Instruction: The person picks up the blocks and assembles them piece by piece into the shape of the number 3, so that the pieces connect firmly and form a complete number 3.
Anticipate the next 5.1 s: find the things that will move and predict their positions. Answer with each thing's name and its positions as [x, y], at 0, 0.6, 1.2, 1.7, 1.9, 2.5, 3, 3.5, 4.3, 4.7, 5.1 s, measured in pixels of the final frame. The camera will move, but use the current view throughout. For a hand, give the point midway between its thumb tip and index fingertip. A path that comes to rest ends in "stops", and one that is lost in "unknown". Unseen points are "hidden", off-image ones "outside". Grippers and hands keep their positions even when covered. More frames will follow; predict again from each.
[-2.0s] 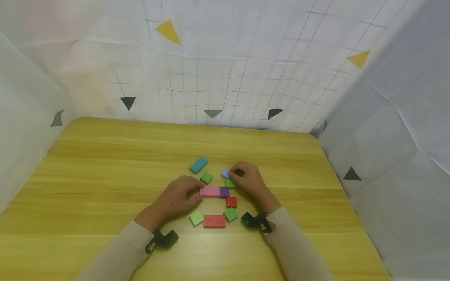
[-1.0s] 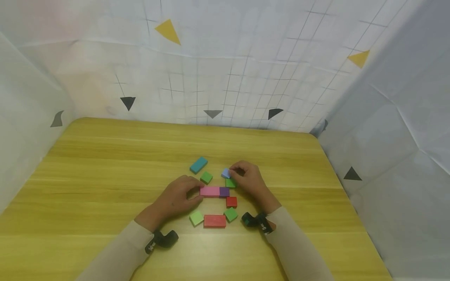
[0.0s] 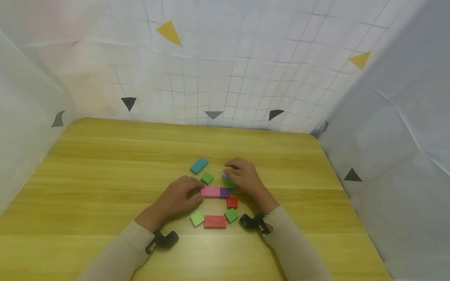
right hand: [229, 169] [227, 165] [224, 164] [223, 163] [221, 162] [217, 162] [214, 162] [211, 163] stops

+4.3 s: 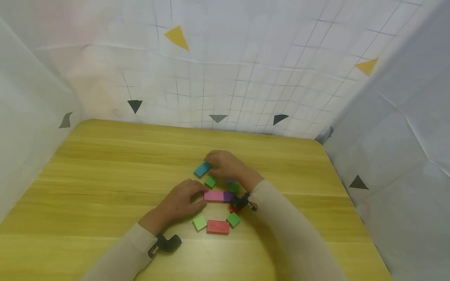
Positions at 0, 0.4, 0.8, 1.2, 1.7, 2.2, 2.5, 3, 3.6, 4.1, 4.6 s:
teal rectangular block: [203, 169] [203, 169] [202, 170] [205, 169] [207, 169] [211, 168] [212, 168] [214, 169] [216, 169] stops
right hand: [211, 166] [210, 166] [213, 168] [215, 168] [217, 169] [221, 169] [222, 169] [224, 169] [226, 170] stops

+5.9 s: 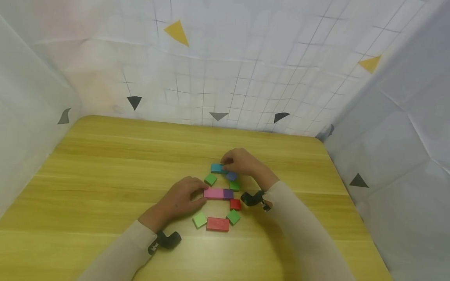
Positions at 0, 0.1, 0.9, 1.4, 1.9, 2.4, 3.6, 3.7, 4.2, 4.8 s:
right hand: [227, 166] [226, 166] [223, 169] [220, 173] [218, 178] [215, 181] [210, 182] [210, 182] [208, 180] [207, 175]

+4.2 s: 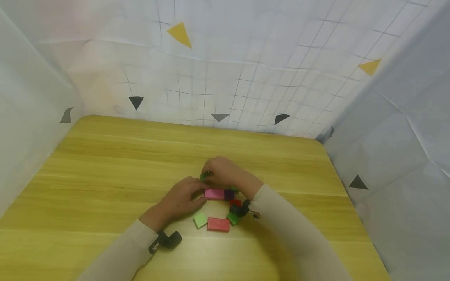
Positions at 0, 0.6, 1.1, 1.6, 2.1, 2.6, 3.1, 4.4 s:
right hand: [208, 180] [207, 175] stops

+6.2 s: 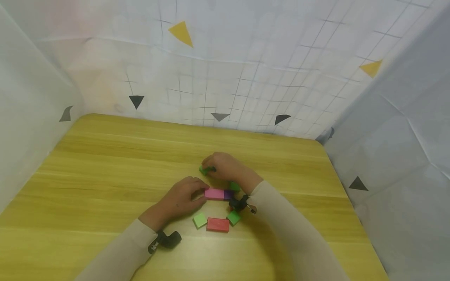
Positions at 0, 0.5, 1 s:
right hand: [209, 172] [213, 171] [224, 169]

